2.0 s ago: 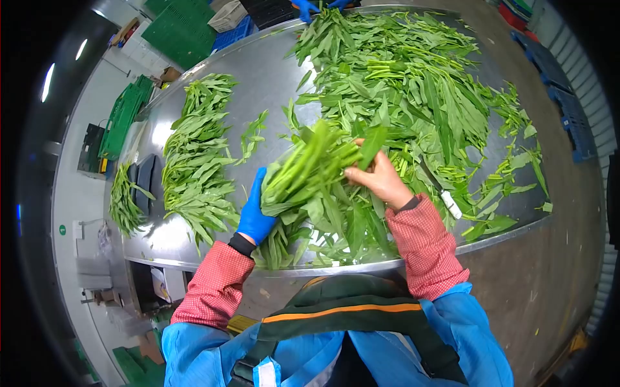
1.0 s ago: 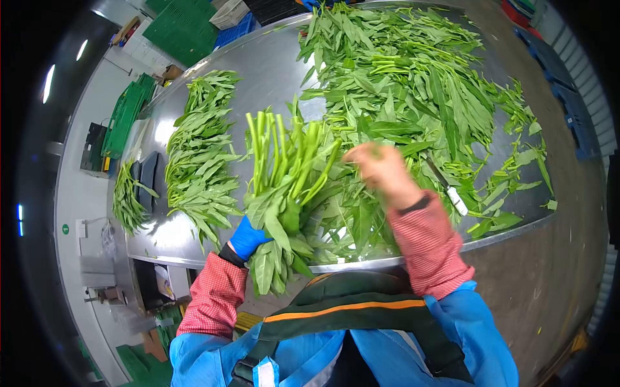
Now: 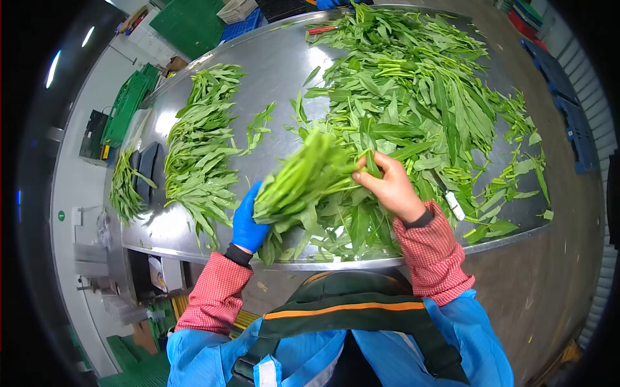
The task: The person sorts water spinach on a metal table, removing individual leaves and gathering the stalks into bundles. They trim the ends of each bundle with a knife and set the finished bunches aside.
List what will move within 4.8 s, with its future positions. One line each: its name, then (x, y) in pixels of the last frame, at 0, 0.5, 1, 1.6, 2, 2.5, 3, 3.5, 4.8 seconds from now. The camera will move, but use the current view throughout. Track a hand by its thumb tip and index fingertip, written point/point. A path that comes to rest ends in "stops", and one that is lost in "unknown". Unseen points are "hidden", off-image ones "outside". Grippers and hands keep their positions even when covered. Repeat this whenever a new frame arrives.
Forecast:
bunch of water spinach: (294, 192) (297, 200) (295, 207) (288, 201) (299, 196) (292, 195) (268, 195) (294, 201) (316, 184)
water spinach leaf: (372, 164) (376, 143) (401, 146) hidden hidden hidden hidden hidden hidden
left hand: (273, 213)/(259, 184) (278, 219)/(266, 192) (277, 229)/(265, 200) (277, 239)/(276, 211) (281, 225)/(273, 194) (272, 224)/(263, 194) (269, 229)/(261, 201) (295, 246)/(292, 212) (317, 244)/(331, 237)
right hand: (354, 176)/(358, 169) (358, 162)/(356, 143) (383, 155)/(381, 143) (382, 170)/(379, 166) (331, 184)/(340, 178) (343, 170)/(347, 182) (385, 194)/(392, 172) (343, 171)/(319, 150) (337, 256)/(346, 243)

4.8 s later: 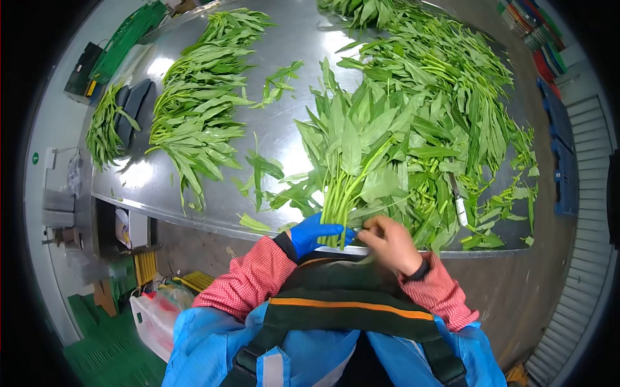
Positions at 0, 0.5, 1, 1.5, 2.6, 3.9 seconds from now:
bunch of water spinach: (351, 160) (359, 169) (360, 170) (360, 171) (356, 178) (354, 169)
left hand: (342, 225)/(352, 219) (346, 229)/(351, 217) (351, 235)/(357, 219) (340, 240)/(346, 227) (342, 237)/(347, 233) (339, 233)/(342, 231)
right hand: (361, 241)/(368, 229) (371, 220)/(360, 216) (369, 218)/(364, 215) (383, 229)/(373, 230) (348, 240)/(354, 239) (490, 205)/(479, 194)

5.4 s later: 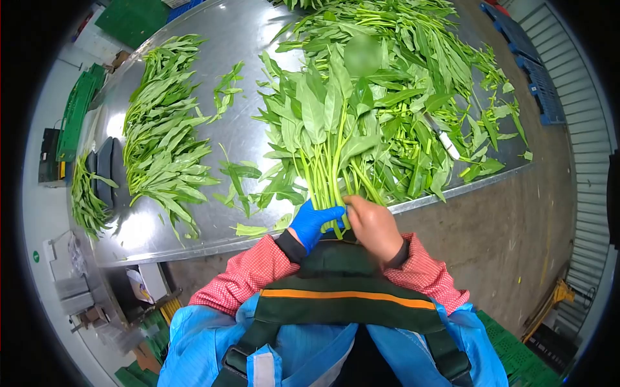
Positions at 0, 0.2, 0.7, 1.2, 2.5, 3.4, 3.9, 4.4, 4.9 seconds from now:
bunch of water spinach: (323, 145) (323, 145) (320, 144) (321, 143) (323, 145) (315, 138) (309, 142) (304, 144) (303, 143)
left hand: (340, 209)/(342, 201) (341, 210)/(345, 201) (335, 205)/(337, 197) (337, 201)/(341, 198) (342, 197)/(345, 193) (335, 194)/(338, 186) (329, 201)/(333, 191) (309, 196)/(321, 189) (314, 206)/(320, 194)
right hand: (349, 207)/(352, 203) (345, 197)/(349, 198) (429, 152)/(422, 152) (342, 198)/(347, 202) (349, 203)/(357, 203) (359, 169)/(365, 165) (334, 193)/(339, 192) (328, 187)/(323, 185) (320, 195)/(317, 193)

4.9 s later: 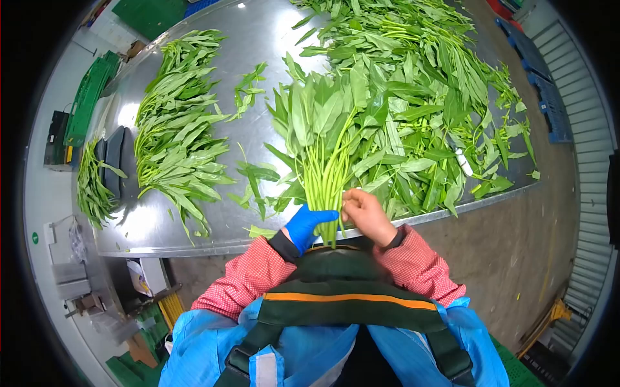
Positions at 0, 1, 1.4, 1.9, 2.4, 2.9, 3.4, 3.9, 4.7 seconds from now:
bunch of water spinach: (325, 150) (304, 156) (277, 148) (290, 192) (145, 211) (158, 206) (186, 190) stops
bunch of water spinach: (441, 48) (441, 48) (441, 48) (441, 48) (441, 48) (441, 48) (441, 48) (438, 56) (442, 63)
left hand: (335, 214)/(341, 202) (223, 211)/(224, 184) (238, 213)/(225, 201) (254, 267)/(259, 263) (145, 284)/(130, 279) (181, 248)/(175, 243) (301, 202)/(301, 194) (407, 162)/(409, 158) (448, 73)/(440, 65)
right hand: (341, 203)/(338, 201) (340, 152)/(331, 154) (330, 182)/(327, 175) (271, 246)/(219, 231) (141, 229)/(121, 216) (163, 222)/(149, 204) (359, 134)/(364, 113) (432, 47)/(444, 21) (458, 60)/(463, 42)

